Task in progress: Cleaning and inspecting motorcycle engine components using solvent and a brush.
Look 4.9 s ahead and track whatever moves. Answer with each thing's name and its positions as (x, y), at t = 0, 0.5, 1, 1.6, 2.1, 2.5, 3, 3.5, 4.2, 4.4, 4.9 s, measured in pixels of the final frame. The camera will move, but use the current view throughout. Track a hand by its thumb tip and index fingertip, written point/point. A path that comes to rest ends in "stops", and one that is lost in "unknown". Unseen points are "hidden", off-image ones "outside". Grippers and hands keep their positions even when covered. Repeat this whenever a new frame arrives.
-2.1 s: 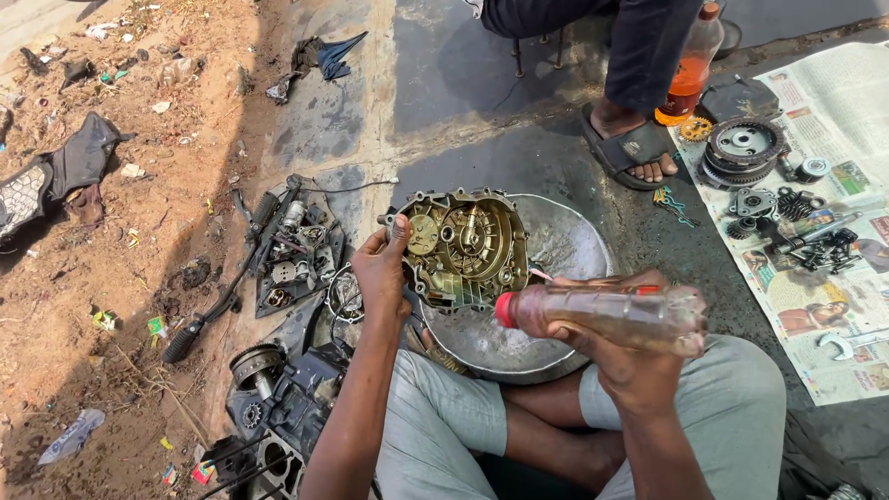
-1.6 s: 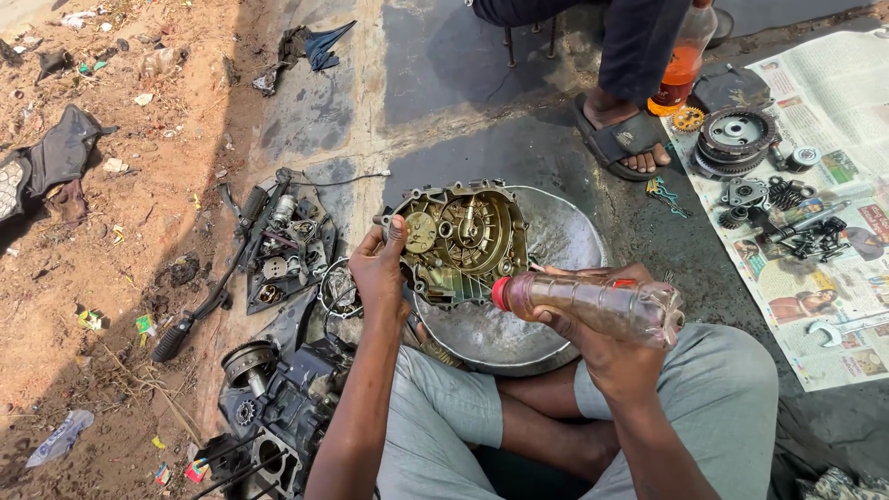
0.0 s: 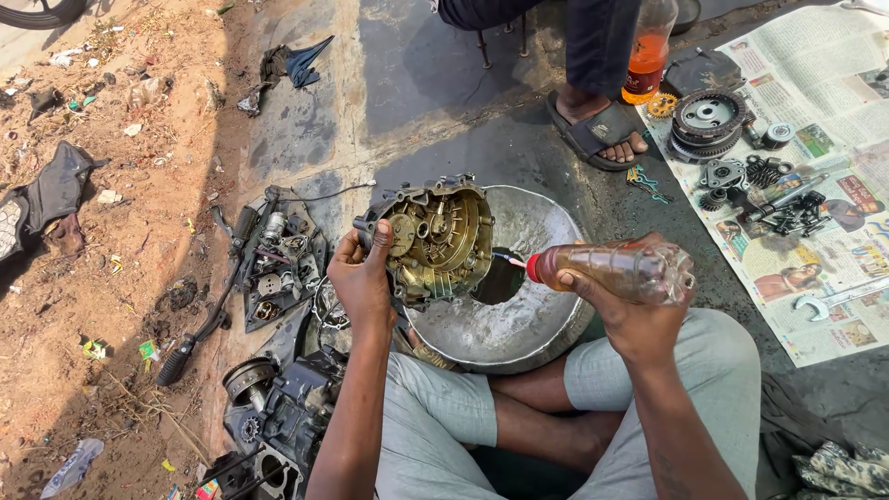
engine crankcase cover with golden interior: (431, 239) (426, 228) (441, 230) (443, 237) (446, 237) (450, 240) (451, 244) (451, 248) stops
clear plastic solvent bottle with red cap: (611, 272) (598, 263) (561, 275) (553, 268) (582, 268) (614, 272) (620, 271) (634, 250) (611, 247) (607, 246) (591, 242)
left hand: (384, 225)/(384, 231) (374, 220)/(375, 228) (390, 220)/(390, 235) (399, 222)/(400, 243) (402, 225)/(401, 240) (408, 228)/(405, 240) (421, 239)/(410, 245) (424, 245)/(411, 243) (435, 252)/(418, 240) (436, 253)/(417, 239) (426, 246)/(412, 234)
right hand: (570, 277)/(605, 258) (568, 274)/(606, 238) (519, 299)/(540, 255) (521, 279)/(537, 259) (555, 280)/(584, 246) (574, 288)/(610, 249) (586, 281)/(633, 242) (606, 256)/(642, 224) (580, 254)/(610, 226) (573, 255)/(601, 227) (564, 249)/(595, 227)

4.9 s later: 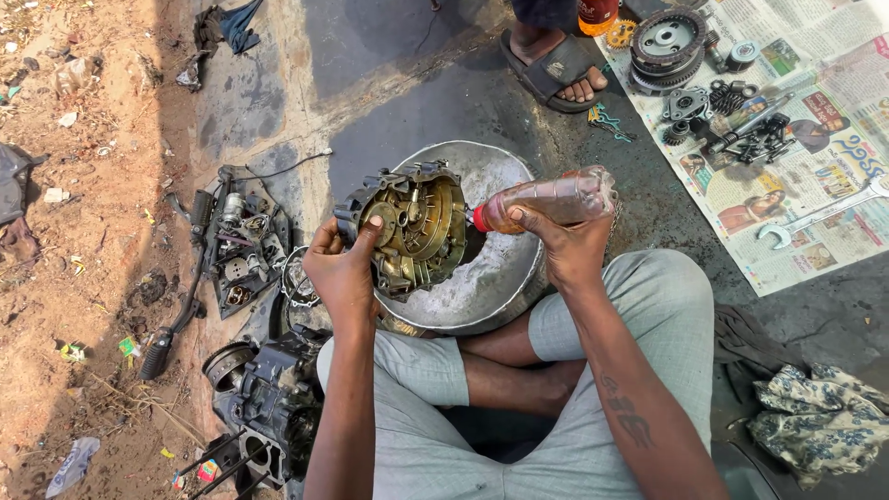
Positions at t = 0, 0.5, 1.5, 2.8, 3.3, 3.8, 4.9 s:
engine crankcase cover with golden interior: (406, 229) (408, 230) (394, 229) (379, 218) (383, 226) (387, 233) (388, 262)
clear plastic solvent bottle with red cap: (546, 201) (543, 202) (553, 202) (550, 196) (558, 218) (693, 172) (771, 261)
left hand: (376, 223)/(361, 212) (368, 226)/(357, 219) (347, 225)/(337, 228) (315, 225)/(316, 240) (320, 228)/(322, 249) (331, 248)/(328, 255) (322, 272)/(335, 282)
right hand: (518, 212)/(549, 185) (512, 213)/(538, 183) (524, 210)/(564, 176) (515, 204)/(537, 190) (513, 223)/(541, 196) (725, 157)/(693, 162) (801, 248)/(764, 235)

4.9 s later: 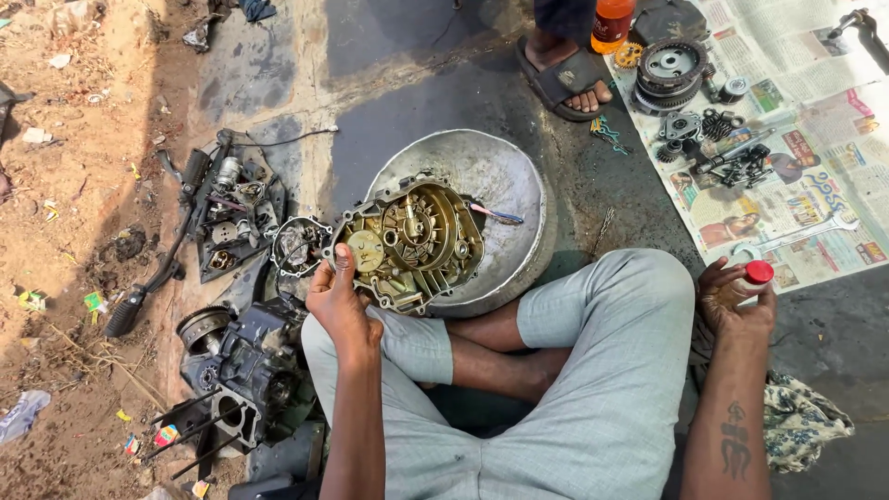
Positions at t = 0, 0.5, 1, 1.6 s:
clear plastic solvent bottle with red cap: (740, 286) (727, 292) (725, 290) (721, 286)
left hand: (340, 247)/(350, 259) (334, 254)/(345, 267) (342, 261)/(356, 266) (342, 271)/(361, 271)
right hand: (768, 276)/(737, 261) (762, 288)/(731, 269) (762, 290)/(737, 291) (492, 214)/(489, 216)

